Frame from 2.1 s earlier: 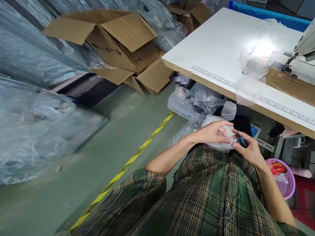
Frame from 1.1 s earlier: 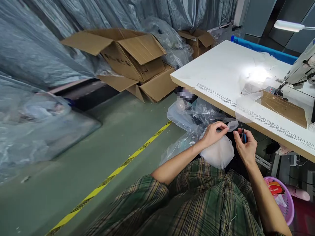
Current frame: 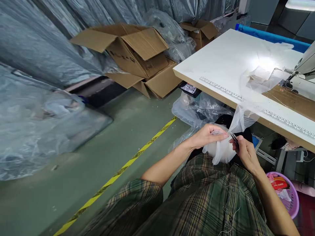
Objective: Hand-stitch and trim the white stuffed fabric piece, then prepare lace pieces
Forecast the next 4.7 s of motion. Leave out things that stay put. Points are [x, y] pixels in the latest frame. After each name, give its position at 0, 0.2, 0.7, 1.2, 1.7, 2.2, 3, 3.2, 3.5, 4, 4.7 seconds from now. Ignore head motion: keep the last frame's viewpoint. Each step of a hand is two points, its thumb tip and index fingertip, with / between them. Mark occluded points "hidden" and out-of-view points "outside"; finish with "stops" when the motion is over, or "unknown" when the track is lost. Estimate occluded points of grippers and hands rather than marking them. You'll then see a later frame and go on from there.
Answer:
blue-handled thread snips: [235, 139] [231, 137] [230, 138] [237, 140] [244, 144] [247, 140] [243, 139] [239, 142] [236, 142] [244, 154] [253, 142]
sheer white fabric piece: [220, 144] [220, 145] [219, 146] [222, 146] [222, 148] [223, 147] [225, 149] [225, 150] [225, 150] [227, 149] [225, 143]
left hand: [230, 137]/[228, 138] [229, 138]/[229, 140] [229, 137]/[227, 140] [231, 136]/[230, 137] [239, 136]/[234, 142] [233, 140]/[233, 138] [236, 139]/[233, 142] [236, 142]/[234, 144] [236, 144]/[232, 146] [234, 158]/[235, 148] [231, 154]/[233, 136]
right hand: [237, 136]/[229, 145] [232, 133]/[229, 146] [231, 136]/[229, 146] [232, 141]/[228, 144] [231, 144]/[230, 143] [235, 139]/[235, 139] [241, 139]/[237, 146] [243, 141]/[235, 151] [237, 142]/[234, 148] [232, 154]/[234, 157] [245, 135]/[246, 143]

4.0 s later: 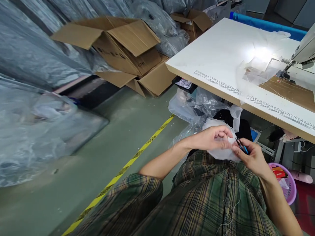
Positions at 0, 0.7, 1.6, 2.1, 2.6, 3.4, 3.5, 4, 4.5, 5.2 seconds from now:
blue-handled thread snips: [243, 147] [251, 135] [243, 117] [243, 144] [255, 138] [280, 145] [276, 142] [262, 140] [238, 127] [226, 126]
sheer white fabric piece: [236, 116] [236, 116] [227, 111] [219, 143] [224, 141] [219, 138] [219, 139] [218, 139] [218, 137] [214, 137]
left hand: [232, 151]/[233, 141] [230, 147]/[232, 130] [231, 128]/[231, 129] [229, 135]/[224, 136] [234, 134]/[232, 130] [222, 124]/[221, 125] [224, 127]/[222, 128] [226, 130]/[224, 129] [222, 125]/[221, 128] [221, 126]/[221, 129]
right hand: [230, 147]/[233, 150] [243, 129]/[244, 136] [231, 112]/[231, 116] [230, 141]/[227, 142] [247, 136]/[243, 137] [268, 138]/[267, 143] [259, 135]/[264, 136] [259, 130]/[254, 133] [240, 122]/[233, 132] [223, 122]/[225, 133]

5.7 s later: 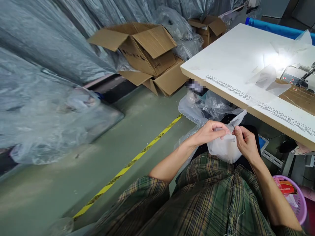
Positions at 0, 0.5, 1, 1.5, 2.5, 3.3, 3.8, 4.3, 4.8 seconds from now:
blue-handled thread snips: [234, 132] [234, 136] [250, 147] [250, 128] [235, 134] [245, 136] [250, 147] [252, 144] [252, 144]
sheer white fabric piece: [238, 118] [238, 118] [238, 118] [242, 119] [225, 149] [230, 147] [232, 154] stops
left hand: [231, 132]/[229, 136] [232, 138]/[228, 143] [236, 122]/[232, 118] [237, 132]/[238, 130] [236, 138]/[234, 139] [236, 132]/[233, 134] [245, 148]/[238, 140] [240, 143]/[240, 141] [243, 147]/[242, 142]
right hand: [234, 127]/[232, 137] [234, 134]/[232, 141] [242, 143]/[244, 146] [241, 123]/[238, 127] [235, 133]/[234, 143] [242, 141]/[235, 142] [239, 145]/[237, 144] [241, 142]/[240, 145] [243, 141]/[240, 149]

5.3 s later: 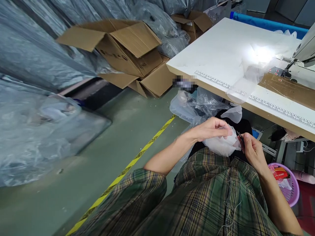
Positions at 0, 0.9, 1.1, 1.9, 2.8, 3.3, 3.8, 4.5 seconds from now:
blue-handled thread snips: [241, 136] [236, 138] [239, 139] [247, 135] [240, 143] [246, 144] [253, 131] [245, 136]
left hand: [234, 135]/[230, 137] [235, 140]/[231, 142] [235, 138]/[230, 140] [236, 141]/[233, 140] [233, 150]/[235, 127] [219, 127]/[221, 120] [233, 150]/[236, 133] [230, 127]/[228, 119]
right hand: [245, 133]/[236, 144] [236, 136]/[236, 146] [239, 136]/[236, 142] [251, 129]/[240, 138] [227, 143]/[230, 147] [239, 139]/[238, 145] [245, 125]/[245, 135] [238, 130]/[238, 140]

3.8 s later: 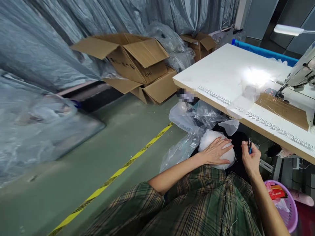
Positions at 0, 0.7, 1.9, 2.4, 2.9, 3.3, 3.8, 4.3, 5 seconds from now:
blue-handled thread snips: [250, 146] [242, 151] [266, 150] [243, 151] [245, 157] [246, 156] [234, 145] [233, 145] [244, 148]
sheer white fabric piece: [230, 127] [230, 127] [239, 132] [222, 153] [222, 153] [225, 154] [222, 154] [221, 153] [224, 152]
left hand: [230, 164]/[234, 146] [228, 141]/[226, 133] [242, 133]/[232, 134] [227, 149]/[227, 145] [230, 145]/[228, 146] [232, 146]/[229, 148] [230, 146]/[229, 148] [229, 144]/[227, 148] [226, 139]/[223, 140]
right hand: [243, 140]/[242, 149] [236, 144]/[235, 154] [258, 142]/[254, 149] [231, 149]/[230, 152] [233, 156]/[231, 155] [242, 151]/[233, 155] [236, 144]/[238, 157] [234, 142]/[232, 153] [234, 148]/[234, 150]

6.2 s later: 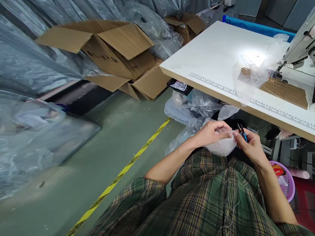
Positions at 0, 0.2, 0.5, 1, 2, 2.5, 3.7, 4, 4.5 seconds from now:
blue-handled thread snips: [243, 134] [242, 134] [243, 138] [232, 139] [233, 139] [239, 142] [251, 134] [245, 116] [239, 143]
sheer white fabric piece: [228, 112] [228, 112] [228, 112] [228, 112] [228, 112] [228, 112] [232, 114] [231, 117] [220, 144]
left hand: [234, 134]/[230, 133] [233, 135]/[232, 134] [233, 137]/[230, 136] [232, 140]/[227, 141] [232, 143]/[228, 143] [235, 156]/[230, 140] [227, 118]/[226, 120] [229, 130]/[235, 129] [232, 139]/[221, 139]
right hand: [232, 132]/[234, 141] [232, 132]/[233, 140] [232, 138]/[233, 142] [233, 137]/[231, 146] [233, 137]/[234, 148] [227, 144]/[230, 145] [243, 127]/[242, 136] [236, 112]/[234, 116] [227, 142]/[227, 150]

